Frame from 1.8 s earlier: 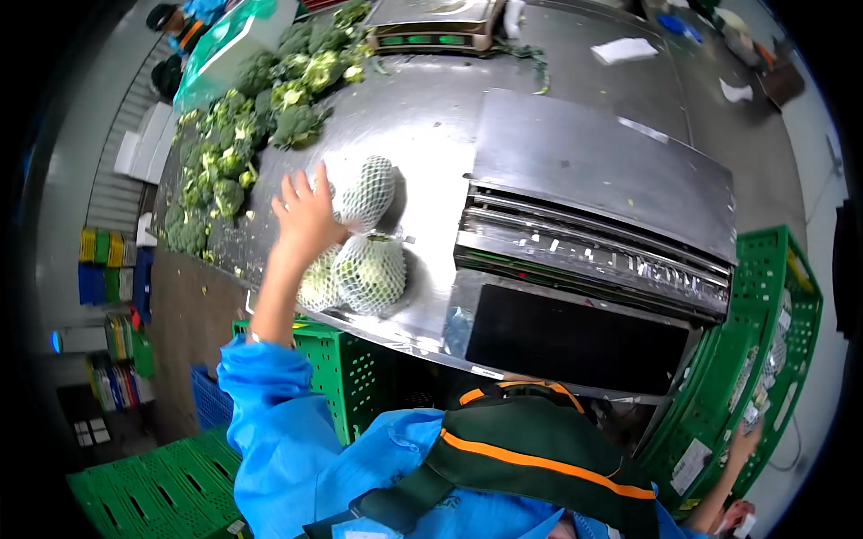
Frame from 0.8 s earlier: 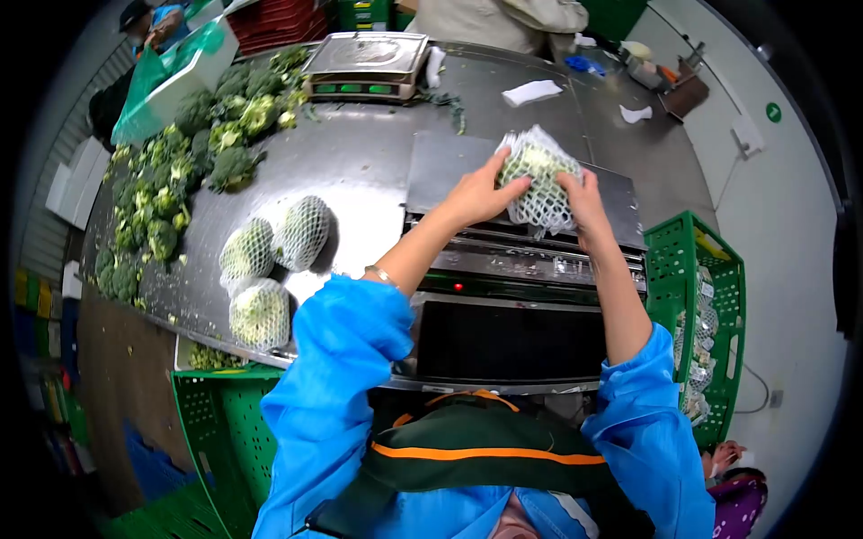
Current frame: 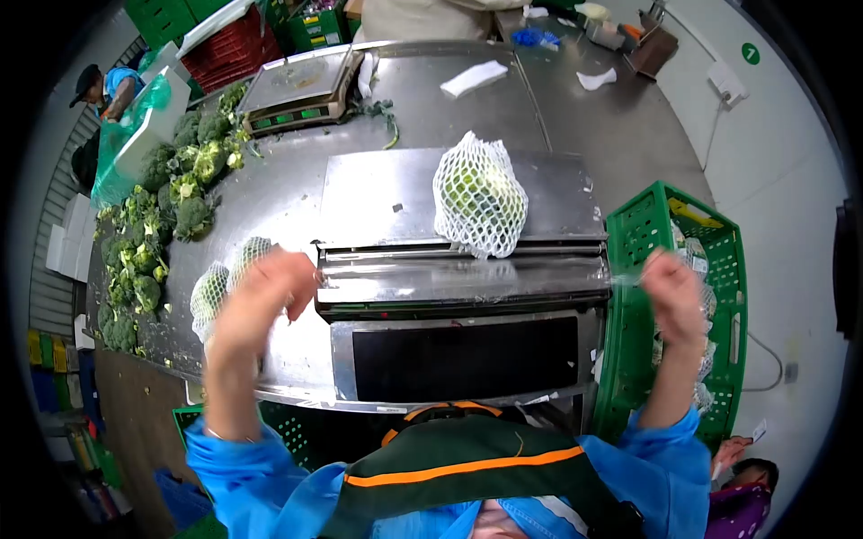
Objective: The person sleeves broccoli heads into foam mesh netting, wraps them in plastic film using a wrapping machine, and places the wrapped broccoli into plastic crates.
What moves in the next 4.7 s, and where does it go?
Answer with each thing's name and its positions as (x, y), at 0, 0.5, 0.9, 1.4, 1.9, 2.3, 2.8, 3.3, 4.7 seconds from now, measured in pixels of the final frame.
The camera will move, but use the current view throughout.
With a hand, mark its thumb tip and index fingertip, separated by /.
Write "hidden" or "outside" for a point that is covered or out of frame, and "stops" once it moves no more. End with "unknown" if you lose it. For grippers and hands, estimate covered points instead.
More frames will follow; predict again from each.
broccoli in white foam net: (480, 197) (457, 187) (463, 369) (481, 368) (435, 423) (545, 384) (629, 368) (626, 359) (201, 447)
clear plastic wrapping film: (472, 279) (469, 193) (469, 361) (456, 357) (472, 270) (472, 270) (472, 270) (472, 270) hidden
left hand: (305, 272)/(314, 290) (428, 215)/(442, 149) (435, 372)/(435, 351) (381, 321)/(391, 330) (430, 397)/(440, 394) (555, 336)/(548, 312) (598, 417)/(640, 331) outside/(466, 476) (207, 457)/(205, 463)
right hand: (648, 279)/(652, 278) (486, 201)/(496, 149) (533, 396)/(516, 360) (585, 372)/(570, 380) (463, 422)/(449, 396) (609, 416)/(571, 360) (665, 401)/(629, 350) (671, 356)/(615, 308) (213, 366)/(201, 339)

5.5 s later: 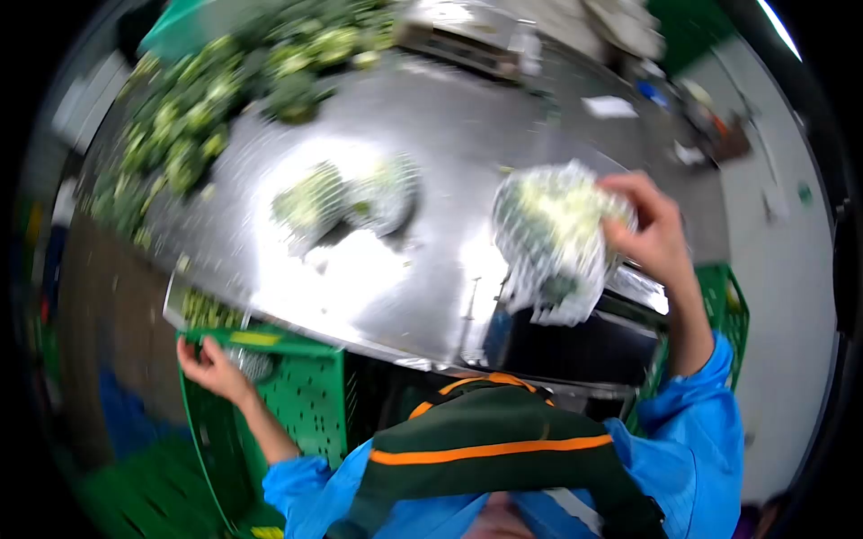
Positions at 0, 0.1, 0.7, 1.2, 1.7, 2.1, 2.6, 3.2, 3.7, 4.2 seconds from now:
broccoli in white foam net: (556, 240) (620, 210) (655, 218) (655, 218) (655, 218) (671, 291) (602, 352) (554, 407) (414, 410) (300, 362)
clear plastic wrapping film: hidden hidden (621, 287) (609, 281) (636, 198) (634, 288) (598, 351) (601, 271) (601, 271) hidden
left hand: (204, 339)/(181, 340) (222, 315)/(197, 310) (599, 249)/(585, 236) (604, 266)/(585, 266) (627, 146)/(653, 144) (666, 305)/(654, 253) (581, 345)/(577, 350) (552, 396)/(548, 390) (424, 460)/(346, 399) (307, 374)/(266, 368)
right hand: (605, 226)/(601, 187) (662, 212)/(660, 177) (695, 303)/(694, 307) (677, 307)/(675, 312) (705, 231)/(707, 214) (682, 320)/(684, 282) (645, 384)/(638, 387) (575, 393)/(563, 390) (482, 400)/(451, 357) (369, 186)/(404, 155)

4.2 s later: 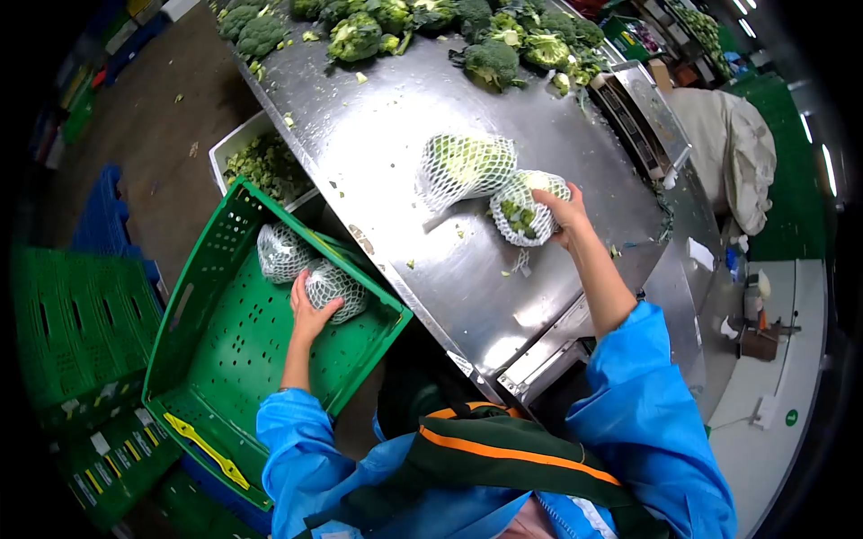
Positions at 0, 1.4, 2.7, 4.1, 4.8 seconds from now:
broccoli in white foam net: (529, 208) (696, 368) (651, 452) (576, 439) (348, 322)
clear plastic wrapping film: hidden (640, 384) (640, 433) (637, 382) (637, 382)
left hand: (339, 307)/(300, 275) (645, 362)/(632, 355) (656, 463)/(677, 408) (562, 482)/(542, 386) (361, 323)/(335, 292)
right hand: (538, 192)/(569, 187) (671, 427)/(673, 424) (646, 482)/(665, 446) (612, 435)/(585, 409) (379, 337)/(366, 292)

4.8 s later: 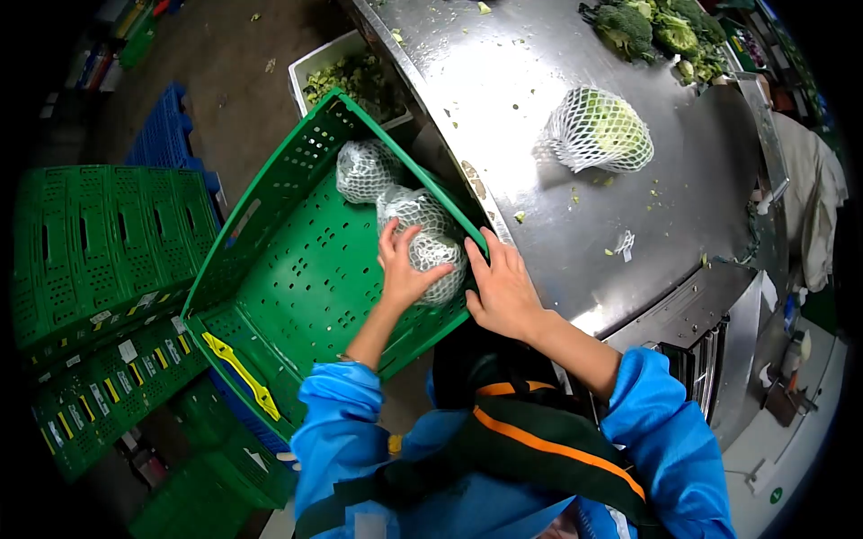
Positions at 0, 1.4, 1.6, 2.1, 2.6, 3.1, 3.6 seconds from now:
broccoli in white foam net: (436, 267) hidden hidden hidden hidden (449, 279) (449, 279)
broccoli in white foam net: (599, 131) (754, 444) (757, 461) (757, 461) (738, 400) (638, 467) (603, 454)
clear plastic wrapping film: (687, 401) (687, 401) (681, 414) (750, 457) (738, 402) (654, 473) (704, 413)
left hand: (450, 271)/(429, 232) (742, 412)/(753, 382) (714, 392)/(719, 372) (794, 441)/(788, 441) (736, 418)/(767, 385) (652, 475)/(642, 465) (588, 421)/(582, 425)
right hand: (473, 293)/(471, 241) (744, 443)/(743, 434) (693, 464)/(684, 472) (727, 518)/(724, 515) (731, 433)/(741, 412) (630, 506)/(621, 498) (645, 437)/(629, 435)

